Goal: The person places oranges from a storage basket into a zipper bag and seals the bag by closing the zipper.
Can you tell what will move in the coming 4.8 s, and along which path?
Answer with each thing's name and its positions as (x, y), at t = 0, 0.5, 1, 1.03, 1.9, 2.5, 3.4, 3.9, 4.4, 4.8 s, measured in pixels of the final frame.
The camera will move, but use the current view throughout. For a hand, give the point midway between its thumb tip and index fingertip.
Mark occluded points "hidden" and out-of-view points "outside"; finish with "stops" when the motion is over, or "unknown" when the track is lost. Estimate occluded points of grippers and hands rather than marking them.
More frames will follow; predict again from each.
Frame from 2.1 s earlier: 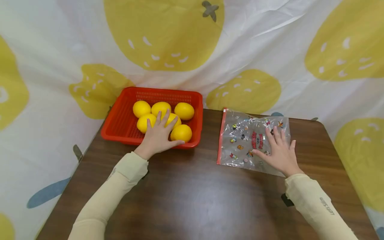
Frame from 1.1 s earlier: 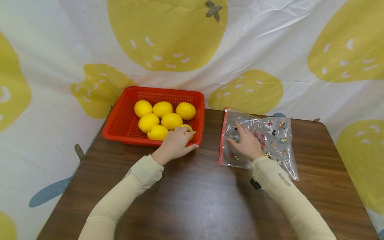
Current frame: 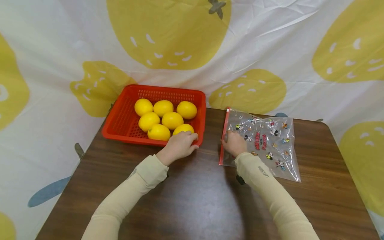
clear zipper bag with red seal and cartoon print: (259, 142) (259, 142) (259, 143) (259, 142) (261, 142) (263, 140) (260, 136) (258, 136) (256, 136) (254, 135)
left hand: (200, 143) (200, 143) (199, 144) (199, 144) (199, 144) (199, 144) (199, 144) (220, 127) (232, 128) (226, 130)
right hand: (224, 138) (223, 143) (224, 145) (224, 145) (228, 144) (234, 137) (243, 133) (244, 132) (243, 132) (250, 129)

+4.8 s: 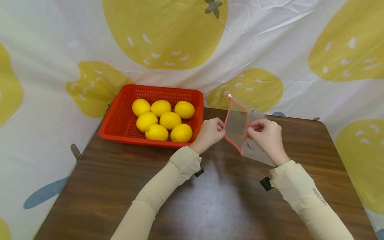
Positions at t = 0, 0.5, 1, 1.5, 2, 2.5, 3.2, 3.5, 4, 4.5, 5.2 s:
clear zipper bag with red seal and cartoon print: (252, 133) (254, 130) (254, 131) (252, 134) (249, 136) stops
yellow orange: (181, 133) (181, 133) (181, 133) (181, 133) (181, 133) (181, 133) (183, 133) (183, 133) (183, 133) (183, 132) (183, 125)
left hand: (225, 129) (221, 130) (217, 130) (211, 130) (214, 135) (200, 125) (190, 127) (190, 129) (190, 131) (190, 131) (189, 122)
right hand: (248, 127) (257, 116) (268, 110) (269, 112) (253, 118) (245, 120) (245, 123) stops

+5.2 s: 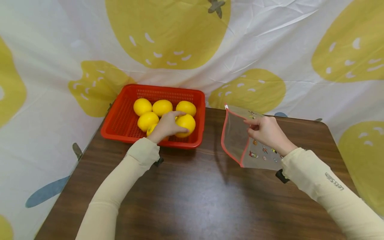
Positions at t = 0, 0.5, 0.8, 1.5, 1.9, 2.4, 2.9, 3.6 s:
yellow orange: (185, 125) (198, 127) (212, 129) (229, 135) (227, 136) (228, 138) (248, 138) (252, 143)
left hand: (191, 122) (203, 123) (214, 124) (231, 129) (230, 130) (231, 131) (226, 125) (183, 114)
right hand: (246, 125) (246, 125) (246, 126) (245, 125) (245, 125) (244, 125) (251, 117) (257, 118)

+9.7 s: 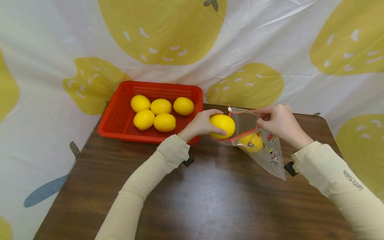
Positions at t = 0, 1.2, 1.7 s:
yellow orange: (222, 127) (268, 136) (266, 131)
left hand: (225, 122) (219, 113) (196, 106)
right hand: (254, 116) (257, 111) (261, 111)

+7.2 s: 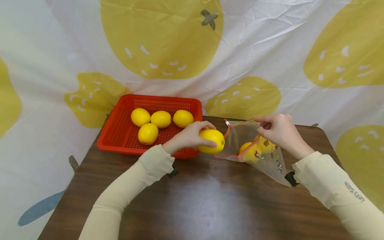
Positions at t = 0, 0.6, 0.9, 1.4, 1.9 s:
yellow orange: (250, 152) (250, 152) (251, 152) (255, 153) (265, 165)
yellow orange: (211, 141) (222, 144) (225, 144) (234, 155) (241, 152)
left hand: (217, 136) (227, 137) (229, 136) (229, 133) (206, 126)

